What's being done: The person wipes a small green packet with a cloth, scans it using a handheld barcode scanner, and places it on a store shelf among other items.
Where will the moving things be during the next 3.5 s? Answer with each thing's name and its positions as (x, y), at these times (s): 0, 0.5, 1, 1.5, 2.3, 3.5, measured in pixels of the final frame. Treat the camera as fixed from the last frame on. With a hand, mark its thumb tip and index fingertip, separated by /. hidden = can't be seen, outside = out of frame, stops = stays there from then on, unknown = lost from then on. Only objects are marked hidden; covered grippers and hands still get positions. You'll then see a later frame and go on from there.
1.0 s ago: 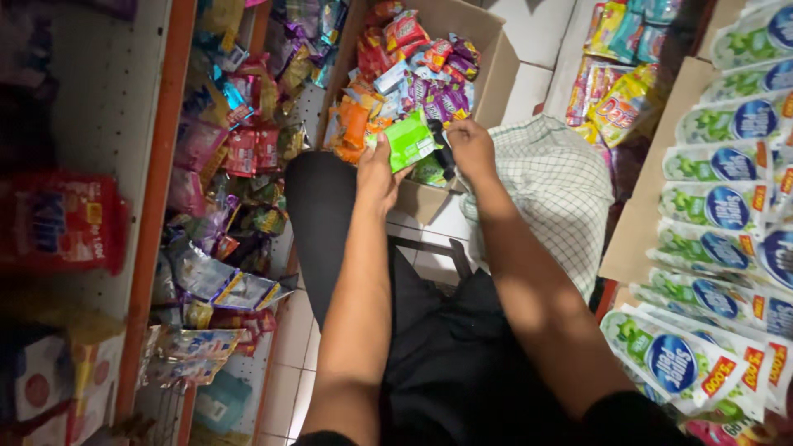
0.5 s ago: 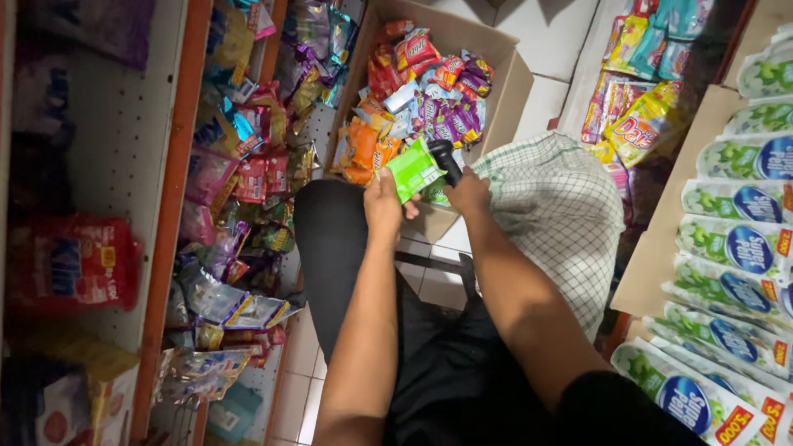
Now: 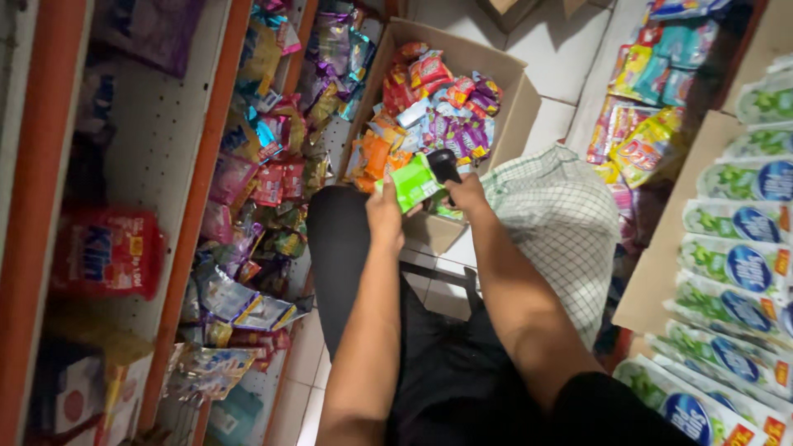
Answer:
small green packet: (414, 182) (398, 181) (388, 184) (390, 185) (392, 203) (277, 325)
black handheld barcode scanner: (445, 167) (488, 168) (437, 210) (442, 200) (444, 178) hidden
left hand: (387, 178)/(403, 180) (377, 180)/(390, 176) (366, 184)/(378, 179) (369, 186)/(382, 184) (369, 202)/(386, 198) (262, 342)/(265, 337)
right hand: (444, 185)/(447, 187) (477, 221)/(485, 201) (444, 245)/(449, 222) (444, 237)/(453, 217) (449, 182)/(464, 171) (296, 333)/(285, 306)

